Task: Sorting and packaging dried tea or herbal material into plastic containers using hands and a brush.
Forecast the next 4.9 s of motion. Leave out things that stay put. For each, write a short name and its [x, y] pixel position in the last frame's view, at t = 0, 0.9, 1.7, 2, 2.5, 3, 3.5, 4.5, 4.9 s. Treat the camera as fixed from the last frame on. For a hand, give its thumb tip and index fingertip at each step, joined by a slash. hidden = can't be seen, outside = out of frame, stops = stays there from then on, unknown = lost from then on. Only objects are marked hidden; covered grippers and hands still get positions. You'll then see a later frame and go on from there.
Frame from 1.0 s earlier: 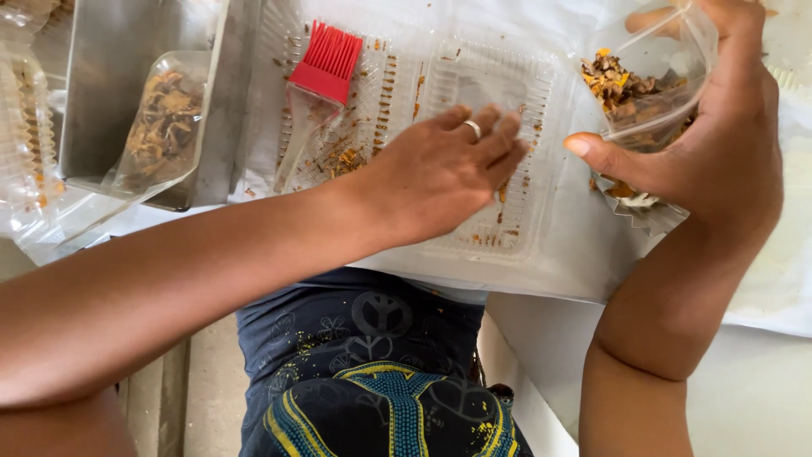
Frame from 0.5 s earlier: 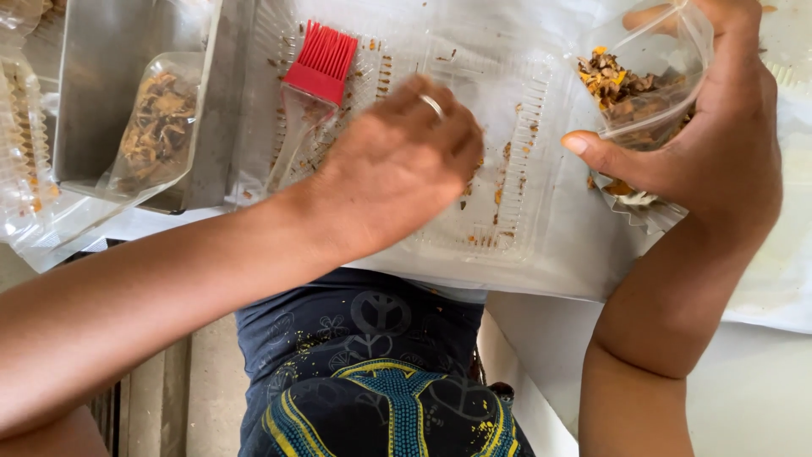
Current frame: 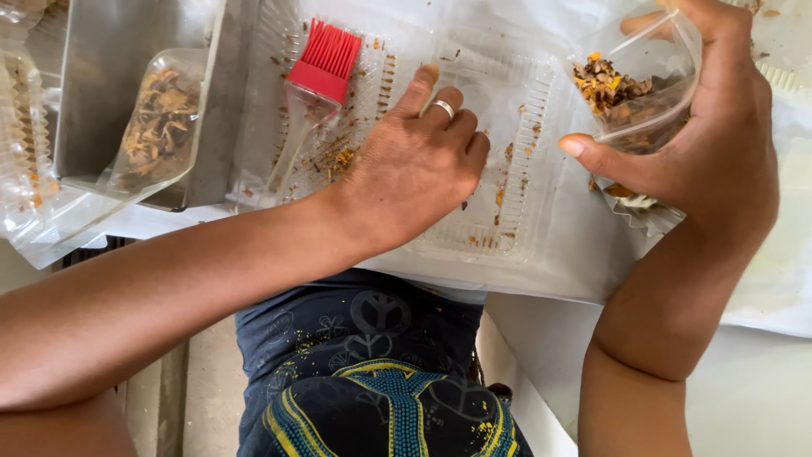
clear zip bag of dried herb pieces: [637, 88] [629, 94] [631, 121] [628, 115] [635, 99] [618, 100] stops
left hand: [451, 131]/[454, 151] [473, 183]/[476, 188] [578, 109]/[680, 56] [538, 137]/[657, 40] [454, 165]/[463, 160] [470, 162]/[494, 169] [491, 167]/[502, 177] [473, 171]/[498, 171] [492, 184]/[494, 193]
right hand: [568, 141]/[674, 3] [567, 149]/[662, 6] [574, 166]/[643, 35] [566, 166]/[654, 42] [565, 165]/[669, 5] [554, 167]/[647, 12] [553, 167]/[641, 14] [553, 166]/[634, 38] [552, 166]/[633, 25]

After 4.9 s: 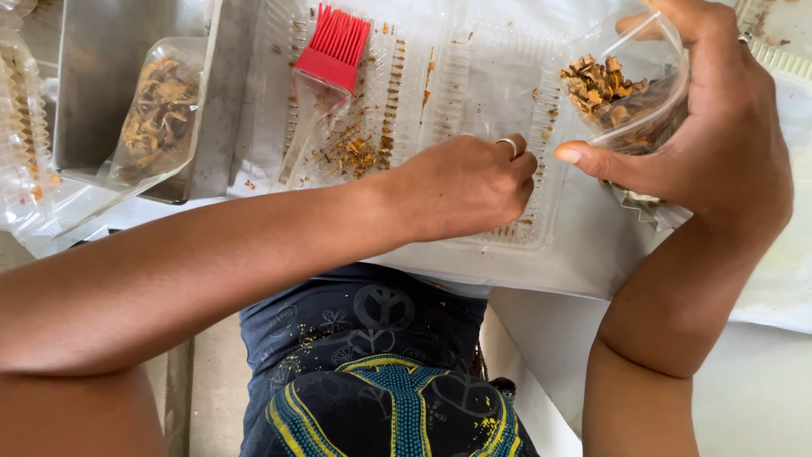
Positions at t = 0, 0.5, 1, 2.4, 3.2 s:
clear zip bag of dried herb pieces: [625, 89] [622, 97] [652, 110] outside [568, 122]
left hand: [499, 175]/[501, 185] [538, 68]/[562, 73] [620, 79]/[666, 53] outside [467, 97]/[521, 42]
right hand: [562, 156]/[650, 7] [564, 164]/[650, 11] [581, 149]/[687, 30] [797, 111]/outside [684, 85]/[702, 17]

